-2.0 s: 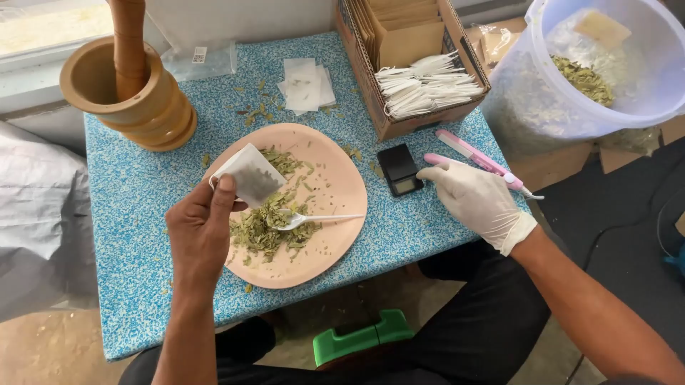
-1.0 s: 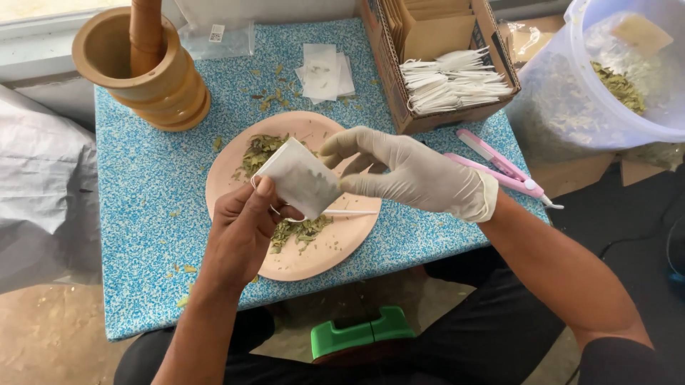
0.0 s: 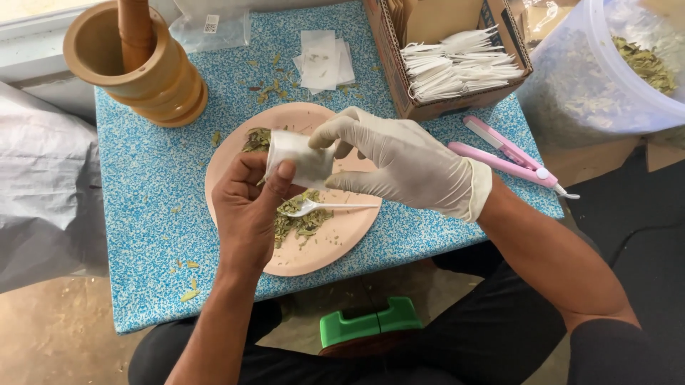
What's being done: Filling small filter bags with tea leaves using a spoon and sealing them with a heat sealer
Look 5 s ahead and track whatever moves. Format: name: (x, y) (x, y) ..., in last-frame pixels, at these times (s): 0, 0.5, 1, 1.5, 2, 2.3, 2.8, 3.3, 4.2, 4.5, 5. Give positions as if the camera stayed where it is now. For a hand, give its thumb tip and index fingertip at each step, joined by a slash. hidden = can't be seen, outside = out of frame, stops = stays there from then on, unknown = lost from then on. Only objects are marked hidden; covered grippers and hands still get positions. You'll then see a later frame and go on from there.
white filter bag with tea leaves: (301, 159) (334, 149) (429, 143) (419, 152) (419, 152) (419, 152) (410, 150) (398, 153) (301, 162) (280, 158) (241, 178)
left hand: (288, 168)/(284, 164) (318, 162)/(314, 157) (211, 165)/(207, 136) (216, 171)/(214, 147) (164, 126)/(196, 123) (153, 137)/(175, 134) (110, 149)/(126, 144) (114, 153)/(131, 149) (286, 180)/(291, 170) (273, 180)/(274, 180) (242, 208)/(226, 204)
right hand: (326, 185)/(320, 151) (361, 158)/(354, 137) (451, 146)/(447, 143) (454, 140)/(446, 122) (466, 30)/(452, 25) (444, 101)/(425, 109) (416, 140)/(411, 122) (403, 148)/(409, 140) (324, 147)/(318, 84) (314, 185)/(296, 116) (342, 202)/(344, 186)

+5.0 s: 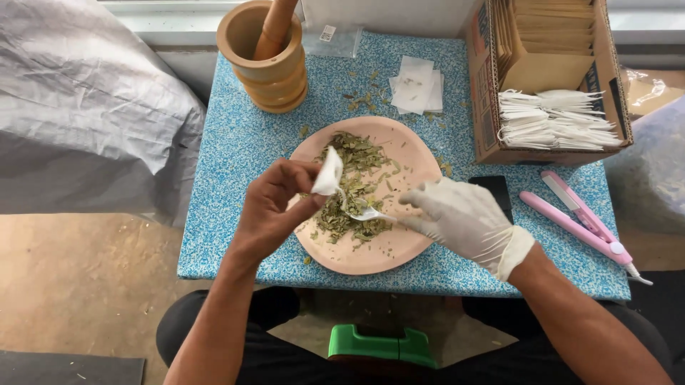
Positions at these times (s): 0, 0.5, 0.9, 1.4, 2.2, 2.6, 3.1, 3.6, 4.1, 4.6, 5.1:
white filter bag with tea leaves: (327, 173) (309, 189) (320, 191) (337, 195) (350, 188) (345, 188) (341, 195) (326, 186) (333, 191) (354, 203) (345, 201)
white plastic spoon: (380, 216) (374, 209) (389, 188) (393, 188) (391, 186) (389, 187) (388, 193) (392, 185) (396, 183) (391, 199) (385, 197)
left hand: (322, 199)/(309, 192) (310, 201)/(313, 157) (316, 204)/(327, 167) (327, 209)/(341, 171) (339, 207)/(353, 187) (338, 202)/(341, 184) (333, 209)/(329, 202) (315, 203)/(310, 195) (324, 207)/(322, 192) (349, 210)/(349, 202) (342, 197)/(345, 182)
right hand: (402, 218)/(406, 204) (396, 211)/(399, 207) (424, 189)/(406, 173) (425, 182)/(406, 176) (415, 188)/(398, 176) (408, 192)/(394, 181) (408, 197)/(395, 187) (420, 190)/(405, 175) (428, 188)/(412, 171) (411, 204)/(394, 192) (397, 197)/(382, 186)

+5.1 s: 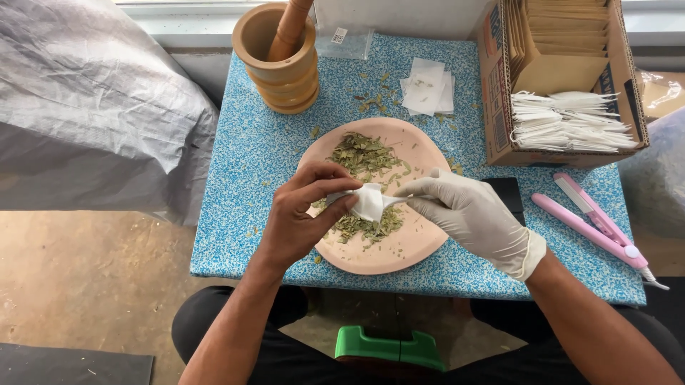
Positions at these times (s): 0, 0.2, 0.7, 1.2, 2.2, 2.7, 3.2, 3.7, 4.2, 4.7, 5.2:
white filter bag with tea leaves: (360, 201) (360, 198) (330, 182) (332, 174) (356, 165) (493, 175) (506, 200) stops
white plastic spoon: (396, 199) (397, 196) (405, 187) (399, 191) (404, 212) stops
left hand: (356, 198)/(359, 183) (350, 196)/(355, 180) (316, 187)/(317, 166) (314, 177)/(313, 161) (351, 181)/(357, 164) (320, 166)/(330, 142) (317, 162)/(320, 146) (296, 157)/(300, 140) stops
right hand: (410, 198)/(395, 188) (416, 192)/(401, 183) (434, 188)/(420, 179) (420, 195)/(409, 186) (366, 186)/(371, 163) (518, 182)/(519, 178) (589, 208)/(562, 174) (630, 148)/(602, 137) (554, 182)/(549, 164) (547, 193)/(533, 180) (541, 192)/(529, 183)

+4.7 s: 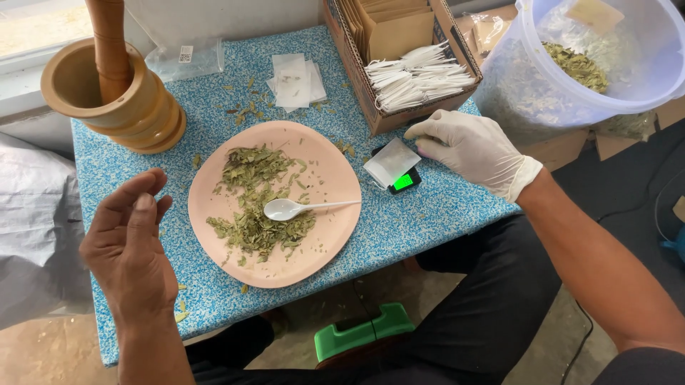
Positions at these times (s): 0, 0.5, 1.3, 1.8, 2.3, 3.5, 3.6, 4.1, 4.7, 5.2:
white filter bag with tea leaves: (392, 163) (392, 163) (385, 168) (380, 171) (377, 162) (270, 203) (271, 200) (260, 187) (288, 203) (233, 179)
pink heat sealer: (471, 157) (471, 157) (471, 157) (471, 157) (471, 157) (471, 157) (471, 157) (471, 157) (471, 157) (456, 147)
left hand: (149, 197)/(148, 180) (153, 197)/(153, 179) (156, 197)/(154, 179) (156, 198)/(154, 180) (162, 198)/(161, 178) (283, 212)/(284, 196) (282, 208)/(281, 191) (271, 196)/(262, 171) (289, 216)/(299, 190) (235, 189)/(231, 164)
right hand: (421, 143)/(408, 136) (417, 144)/(406, 139) (394, 163)/(385, 159) (388, 198)/(371, 165) (383, 183)/(388, 176) (302, 159)/(298, 150) (310, 154)/(304, 134) (300, 187)/(276, 150) (309, 207)/(272, 141) (451, 155)/(473, 138)

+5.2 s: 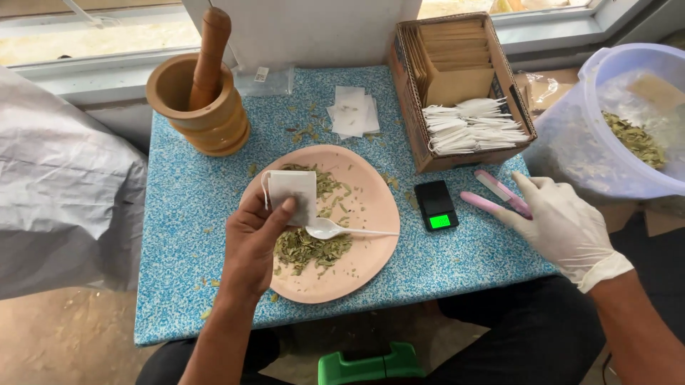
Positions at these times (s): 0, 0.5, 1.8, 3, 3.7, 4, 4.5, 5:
white filter bag with tea leaves: (292, 197) (301, 203) (316, 222) (323, 222) (328, 223) stops
pink heat sealer: (503, 200) (509, 210) (351, 207) (344, 208) stops
left hand: (292, 205)/(291, 182) (300, 213)/(291, 175) (321, 220)/(321, 188) (319, 220)/(323, 196) (318, 220)/(322, 196) (319, 220)/(320, 195) (319, 219)/(321, 197) (324, 218)/(320, 195)
right hand: (496, 207)/(520, 193) (510, 230)/(521, 203) (369, 227)/(360, 193) (364, 223)/(351, 193) (359, 221)/(351, 195) (357, 223)/(351, 194) (355, 226)/(349, 197) (352, 221)/(345, 201)

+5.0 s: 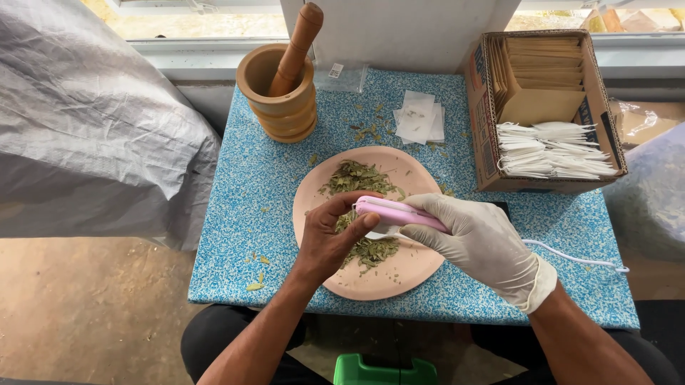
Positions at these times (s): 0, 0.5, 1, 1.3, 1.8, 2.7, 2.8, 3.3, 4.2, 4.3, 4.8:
pink heat sealer: (402, 214) (408, 212) (413, 203) (409, 203) stops
left hand: (379, 218)/(378, 195) (386, 226)/(382, 195) (389, 228)/(387, 218) (388, 230)/(385, 219) (376, 214)/(384, 211) (377, 214)/(384, 208) (382, 217)/(383, 205) (373, 215)/(379, 213) (378, 214)/(380, 211) (379, 213)/(383, 210) (372, 207)/(383, 208)
right hand: (407, 226)/(402, 205) (408, 221)/(402, 205) (412, 210)/(405, 207) (417, 209)/(408, 210) (420, 207)/(411, 210) (415, 212)/(410, 198) (416, 211)/(410, 195) (415, 213)/(410, 195) (413, 216)/(410, 192) stops

